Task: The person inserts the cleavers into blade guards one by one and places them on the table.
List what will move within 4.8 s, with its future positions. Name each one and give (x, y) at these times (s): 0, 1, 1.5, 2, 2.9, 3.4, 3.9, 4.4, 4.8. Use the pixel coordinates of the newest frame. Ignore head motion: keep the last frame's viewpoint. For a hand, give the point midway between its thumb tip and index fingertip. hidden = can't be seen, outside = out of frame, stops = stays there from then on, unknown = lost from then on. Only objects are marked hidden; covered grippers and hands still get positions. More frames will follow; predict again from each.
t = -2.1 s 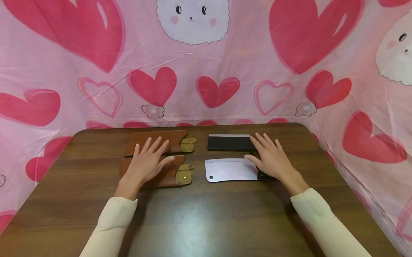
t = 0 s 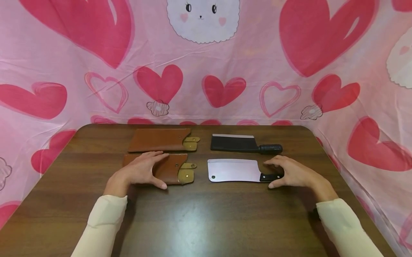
silver cleaver with black riveted handle: (244, 171) (244, 170) (244, 165) (243, 158) (236, 153) (234, 152) (233, 152) (229, 152) (225, 152)
brown leather blade guard with curved end: (161, 169) (160, 170) (162, 168) (164, 164) (168, 153) (165, 151) (167, 152) (170, 151) (171, 152)
left hand: (167, 171) (167, 173) (169, 172) (174, 167) (177, 156) (174, 154) (176, 155) (179, 156) unknown
right hand: (268, 176) (272, 181) (271, 176) (270, 169) (264, 165) (262, 163) (261, 163) (255, 162) (249, 161)

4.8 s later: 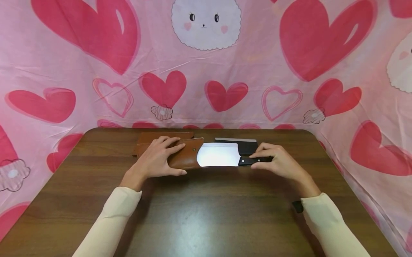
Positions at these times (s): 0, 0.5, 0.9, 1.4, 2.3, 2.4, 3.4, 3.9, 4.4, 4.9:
silver cleaver with black riveted handle: (227, 156) (224, 156) (221, 157) (219, 157) (215, 158) (214, 159) (213, 159) (213, 162) (214, 167) (215, 173)
brown leather blade guard with curved end: (175, 155) (177, 155) (178, 155) (180, 156) (183, 155) (183, 155) (187, 157) (187, 159) (191, 164) (192, 169)
right hand: (252, 165) (247, 165) (244, 165) (239, 165) (232, 165) (231, 166) (226, 165) (225, 168) (226, 173) (227, 180)

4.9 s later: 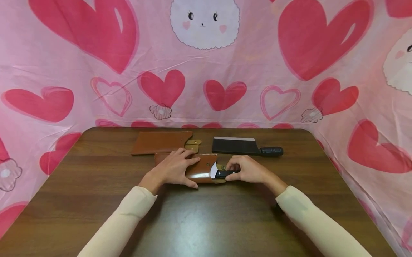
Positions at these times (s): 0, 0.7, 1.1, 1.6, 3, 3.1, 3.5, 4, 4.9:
left hand: (198, 174) (199, 177) (196, 171) (188, 157) (175, 146) (175, 146) (174, 145) (173, 143) unknown
right hand: (226, 178) (226, 180) (229, 173) (240, 162) (255, 153) (256, 153) (258, 152) stops

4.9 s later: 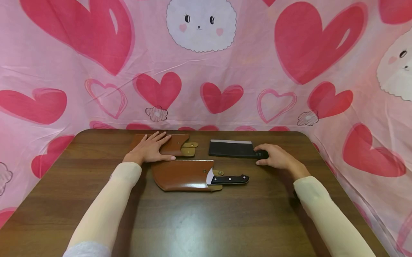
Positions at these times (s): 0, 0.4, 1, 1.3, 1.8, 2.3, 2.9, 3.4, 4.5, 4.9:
black-bladed cleaver: (241, 149) (241, 149) (240, 149) (241, 149) (241, 149) (241, 148) (238, 144) (232, 145) (228, 146) (225, 145)
right hand: (256, 157) (257, 157) (259, 156) (259, 156) (260, 155) (261, 154) (257, 151) (253, 152) (248, 151) (245, 150)

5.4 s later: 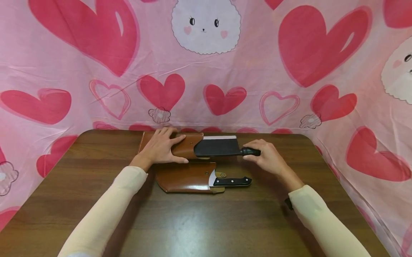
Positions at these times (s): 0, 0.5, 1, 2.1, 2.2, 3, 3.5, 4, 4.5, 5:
black-bladed cleaver: (225, 147) (223, 147) (221, 147) (218, 148) stops
rectangular brown leather blade guard: (178, 146) (180, 146) (181, 146) (184, 147) (184, 147) (186, 146) (188, 146) (189, 145) (192, 145) (194, 146)
left hand: (186, 149) (188, 149) (189, 148) (193, 149) (193, 149) (195, 149) (197, 149) (198, 148) (201, 148) (204, 148)
right hand: (243, 153) (240, 154) (238, 153) (232, 154) (231, 154) (228, 154) (228, 154) (226, 152) (225, 152) (222, 152)

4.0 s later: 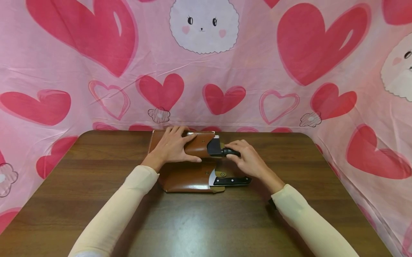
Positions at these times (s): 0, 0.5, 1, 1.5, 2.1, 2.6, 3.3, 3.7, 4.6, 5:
rectangular brown leather blade guard: (189, 145) (191, 145) (193, 145) (197, 145) stops
left hand: (198, 147) (201, 148) (203, 147) (207, 148) (209, 148) (208, 147) (207, 145) (207, 146) stops

